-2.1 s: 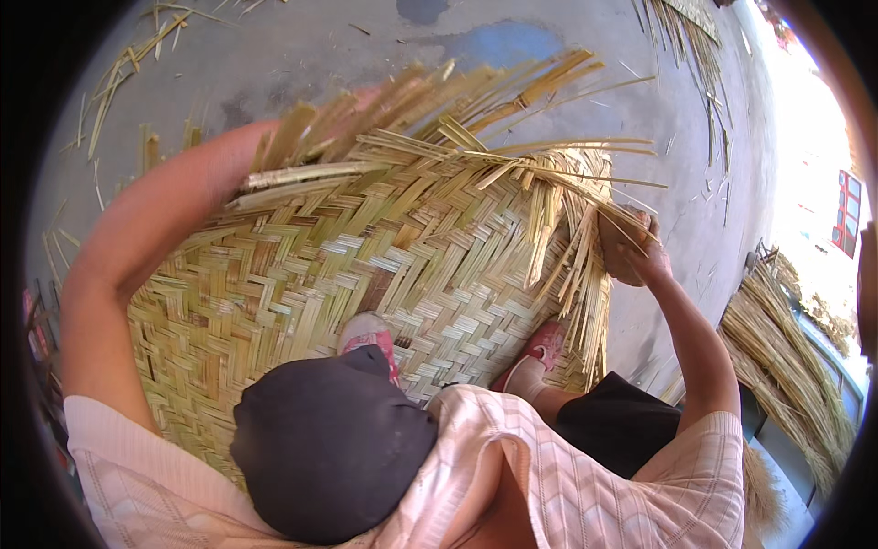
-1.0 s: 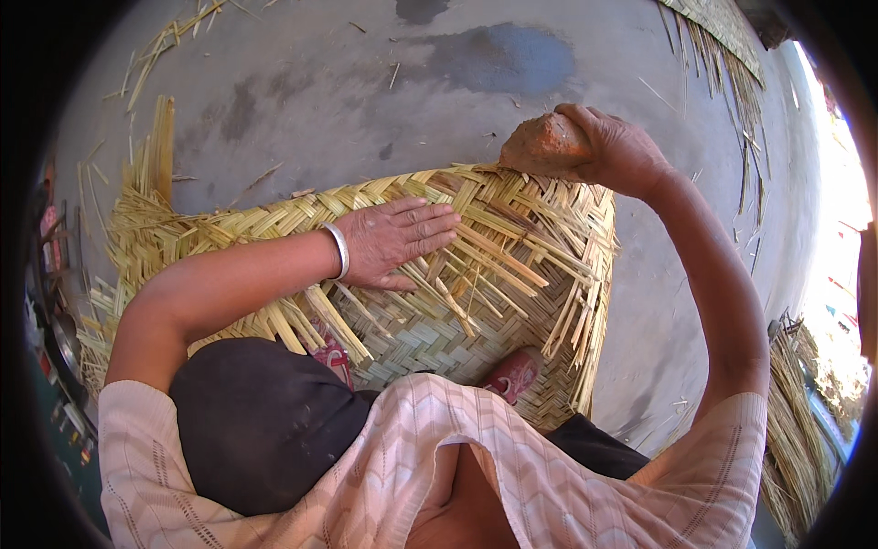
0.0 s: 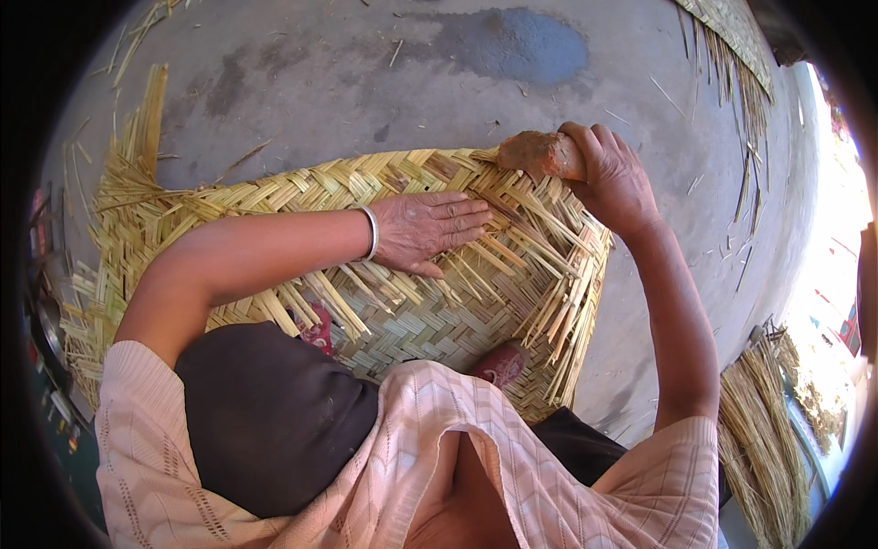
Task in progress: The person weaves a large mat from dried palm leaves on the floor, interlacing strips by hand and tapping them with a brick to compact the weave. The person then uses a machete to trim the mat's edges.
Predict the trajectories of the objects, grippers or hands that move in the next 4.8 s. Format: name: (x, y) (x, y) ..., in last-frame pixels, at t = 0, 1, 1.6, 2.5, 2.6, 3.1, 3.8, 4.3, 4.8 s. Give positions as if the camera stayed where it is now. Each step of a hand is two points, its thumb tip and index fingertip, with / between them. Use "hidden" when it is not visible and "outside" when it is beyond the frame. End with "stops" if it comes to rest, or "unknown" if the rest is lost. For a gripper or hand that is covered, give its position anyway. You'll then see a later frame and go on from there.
reddish-brown brick: (542, 156) (537, 120) (490, 122) (420, 119) (423, 122) (428, 125) (334, 178) (310, 209) (296, 172)
woven palm-leaf mat with loose strip ends: (354, 288) (350, 287) (338, 284) (195, 303) (195, 303) (182, 309) (240, 322) (250, 299) (255, 296)
left hand: (440, 275)/(484, 227) (432, 268)/(476, 226) (435, 267)/(479, 223) outside (167, 33)/outside (194, 137)/(201, 115) (230, 270)/(262, 229) (255, 263)/(285, 228) (251, 259)/(282, 227)
right hand: (569, 174)/(563, 130) (574, 156)/(566, 79) (527, 161)/(520, 85) (453, 134)/(435, 74) (452, 135)/(437, 72) (438, 140)/(436, 80) (366, 204)/(351, 125) (337, 220)/(300, 165) (323, 177)/(282, 134)

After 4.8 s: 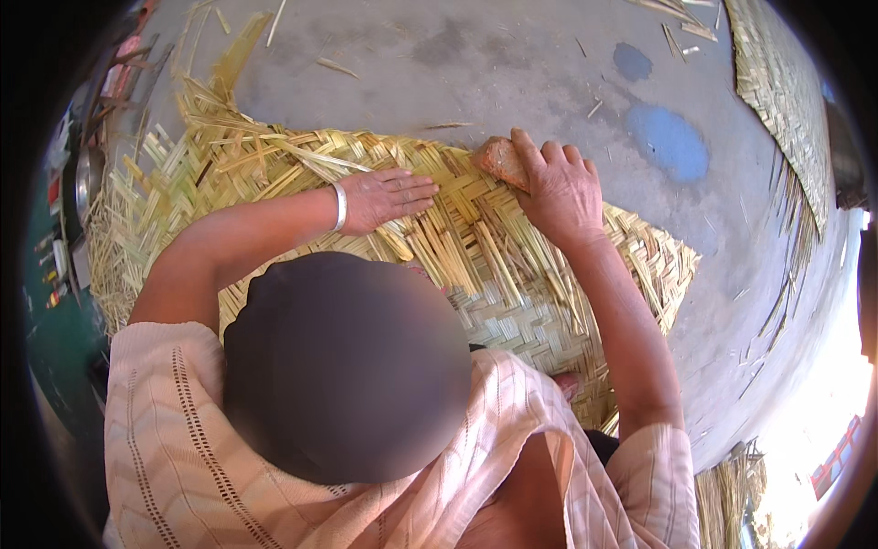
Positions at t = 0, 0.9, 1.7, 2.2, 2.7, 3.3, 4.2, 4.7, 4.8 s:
reddish-brown brick: (503, 162) (460, 126) (526, 155) (524, 162) (556, 172) (570, 174) (524, 153) (362, 183) (361, 179)
woven palm-leaf mat with loose strip ends: (377, 247) (353, 255) (374, 295) (340, 289) (340, 289) (338, 214) (320, 258) (332, 260) (334, 261)
left hand: (378, 211)/(430, 197) (383, 214)/(437, 200) (363, 177)/(427, 169) (242, 89)/(255, 6) (215, 103)/(208, 51) (305, 48)/(301, 15) (275, 200)/(306, 161) (300, 216)/(329, 193) (301, 213)/(330, 192)
right hand: (521, 178)/(511, 125) (478, 162)/(483, 88) (540, 185)/(544, 120) (531, 171)/(536, 105) (558, 178)/(577, 119) (579, 196)/(599, 132) (527, 182)/(538, 104) (392, 195)/(358, 153) (388, 192)/(361, 145)

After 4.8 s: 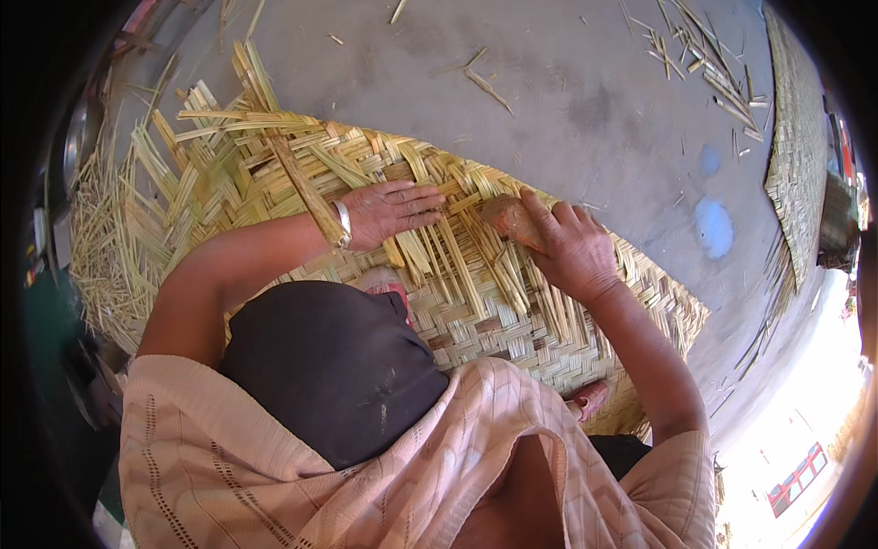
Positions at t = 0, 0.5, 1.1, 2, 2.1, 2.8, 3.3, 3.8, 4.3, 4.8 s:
reddish-brown brick: (513, 222) (473, 168) (415, 137) (524, 110) stops
woven palm-leaf mat with loose strip ends: (405, 281) (391, 271) (384, 268) (345, 271) (342, 276) (353, 272) (353, 272) (346, 236) (356, 242) (353, 243)
left hand: (390, 229)/(439, 215) (395, 224)/(442, 214) (398, 217)/(447, 213) (421, 228)/(459, 206) (425, 223)/(460, 199) (222, 178)/(231, 129) (209, 132)/(212, 104) (241, 101)/(238, 94) (257, 103)/(256, 106) (266, 108)/(260, 115)
right hand: (535, 241)/(527, 189) (501, 187)/(492, 122) (440, 153)/(432, 87) (489, 70)/(510, 23) (469, 18)/(487, 3) (448, 15)/outside (431, 22)/(427, 8) (417, 17)/(422, 2) (400, 52)/(410, 54) (395, 45)/(409, 48)

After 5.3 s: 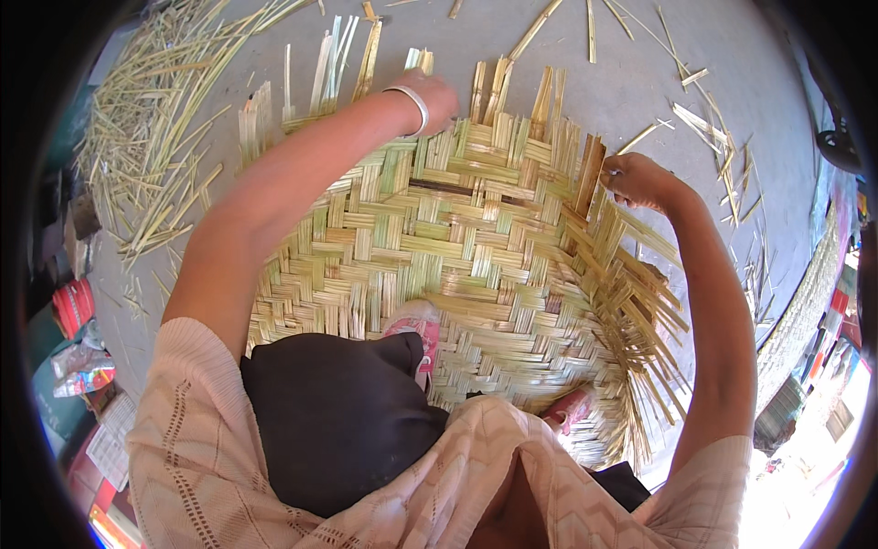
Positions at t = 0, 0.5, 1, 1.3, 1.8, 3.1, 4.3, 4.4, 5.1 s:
left hand: (448, 126)/(437, 119) (442, 123)/(433, 116) (589, 193)/(642, 160) (594, 221)/(603, 190) (600, 227)/(596, 218) (476, 156)/(478, 124) (457, 166)/(473, 142) (457, 168)/(474, 142) (466, 173)/(477, 147)
right hand: (607, 182)/(601, 179) (598, 177)/(592, 171) (623, 181)/(618, 180) (652, 198)/(643, 199) (538, 91)/(525, 115) (518, 94)/(482, 95) (510, 76)/(476, 93) (511, 76)/(476, 92) (488, 95)/(467, 102)

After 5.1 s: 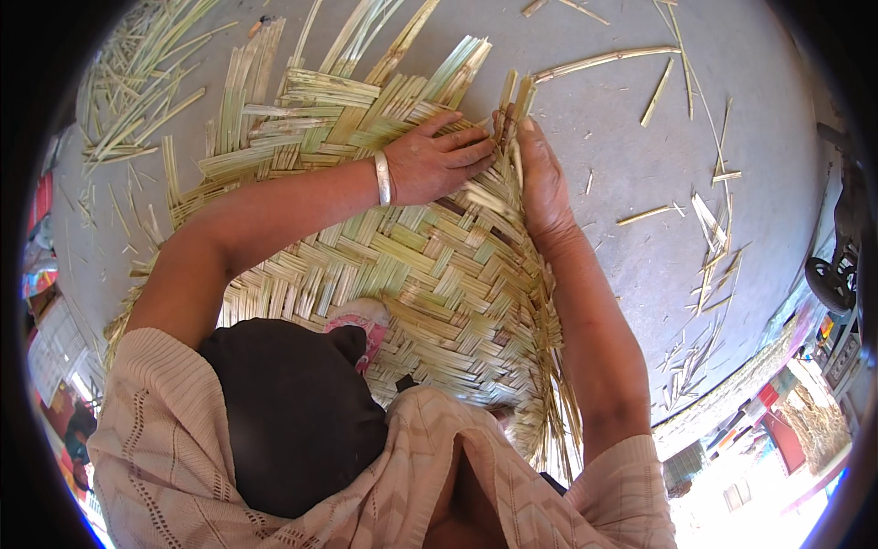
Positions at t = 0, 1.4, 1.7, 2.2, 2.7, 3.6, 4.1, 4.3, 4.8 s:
reddish-brown brick: (592, 363) (592, 363) (592, 363) (592, 363) (592, 363) (592, 363) (592, 363) (592, 363) (635, 338)
woven palm-leaf mat with loose strip ends: (384, 281) (356, 285) (358, 282) (364, 280) (376, 291) (385, 292) (378, 286) (382, 284) (383, 273)
left hand: (465, 182)/(488, 161) (466, 161)/(469, 111) (466, 172)/(467, 110) (468, 175)/(471, 121) (469, 172)/(470, 120) (473, 174)/(461, 114) (462, 162)/(455, 107) stops
right hand: (529, 122)/(500, 112) (429, 160)/(459, 118) (460, 151)/(475, 124) (522, 128)/(505, 115) (494, 289)/(517, 241) (428, 265)/(463, 231) (476, 304)/(517, 264) (567, 352)/(617, 327) (619, 349)/(683, 331)

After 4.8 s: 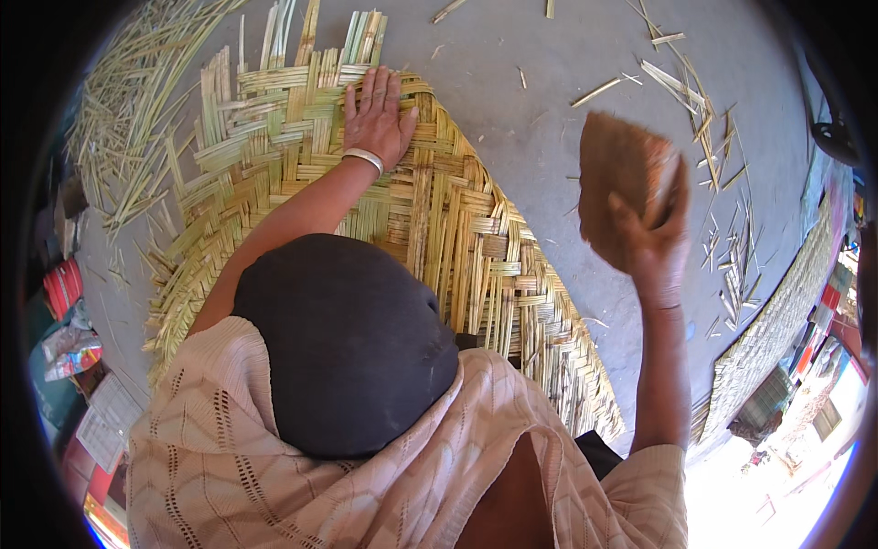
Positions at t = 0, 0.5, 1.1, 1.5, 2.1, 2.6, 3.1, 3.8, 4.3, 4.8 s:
reddish-brown brick: (626, 185) (469, 155) (421, 109) outside (442, 7) (540, 62) (498, 163) (466, 89) (506, 103) (544, 119)
woven palm-leaf mat with loose strip ends: (377, 233) (361, 239) (361, 244) (361, 241) (359, 246) (369, 246) (369, 245) (361, 235) (358, 228) (341, 233)
left hand: (412, 108)/(391, 72) (415, 110)/(395, 74) (414, 108)/(400, 73) (416, 113)/(401, 78) (416, 115)/(404, 81) (411, 113)/(402, 79) (410, 111)/(399, 76) (419, 114)/(405, 81) (408, 99)/(399, 88) (378, 104)/(382, 92)
right hand: (616, 205)/(678, 164) (474, 185)/(500, 121) (441, 140)/(454, 76) (462, 62)/outside (448, 54)/outside (531, 95)/(603, 21) (497, 190)/(538, 123) (480, 108)/(503, 48) (486, 101)/(507, 53) (385, 122)/(404, 90)

